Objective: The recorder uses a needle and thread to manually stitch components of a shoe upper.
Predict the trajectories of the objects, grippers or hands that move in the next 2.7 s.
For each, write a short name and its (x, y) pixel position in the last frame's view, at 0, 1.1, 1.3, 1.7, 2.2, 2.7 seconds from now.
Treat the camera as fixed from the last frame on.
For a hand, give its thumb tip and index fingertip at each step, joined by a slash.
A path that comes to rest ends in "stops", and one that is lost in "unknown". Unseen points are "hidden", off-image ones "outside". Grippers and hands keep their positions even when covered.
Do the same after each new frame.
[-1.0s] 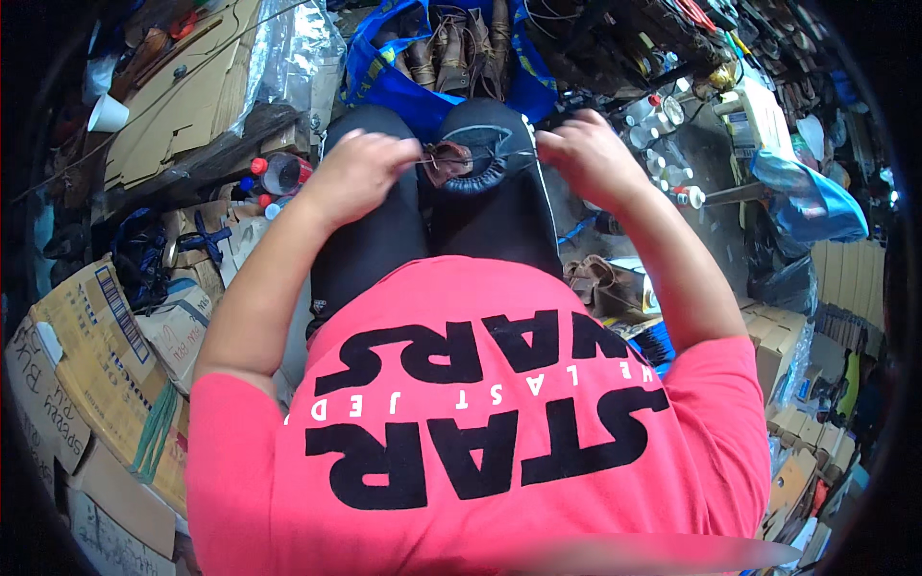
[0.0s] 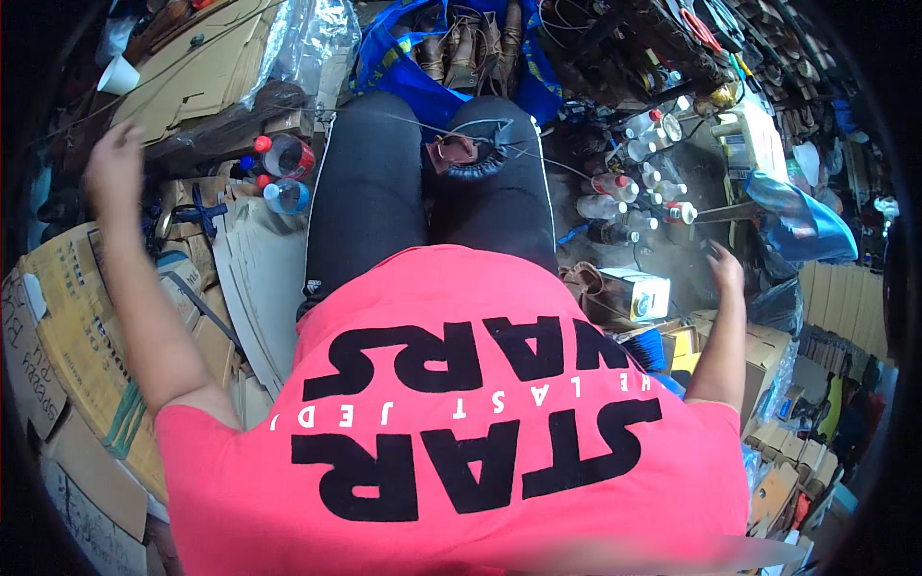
dark leather shoe upper: (467, 150) (473, 152) (472, 153) (474, 160) (479, 162) (481, 166)
sewing needle with thread: (555, 163) (537, 135) (525, 140) (512, 156) stops
left hand: (144, 127)/(138, 122) (480, 137)/(490, 116) (499, 145)/(505, 129) (503, 153)/(504, 147) (495, 154)/(511, 150) (496, 159)/(512, 155)
right hand: (699, 244)/(703, 229) (556, 147)/(550, 133) (539, 145)/(533, 135) (524, 165)/(521, 154) (525, 176)/(522, 163) (537, 174)/(521, 164)

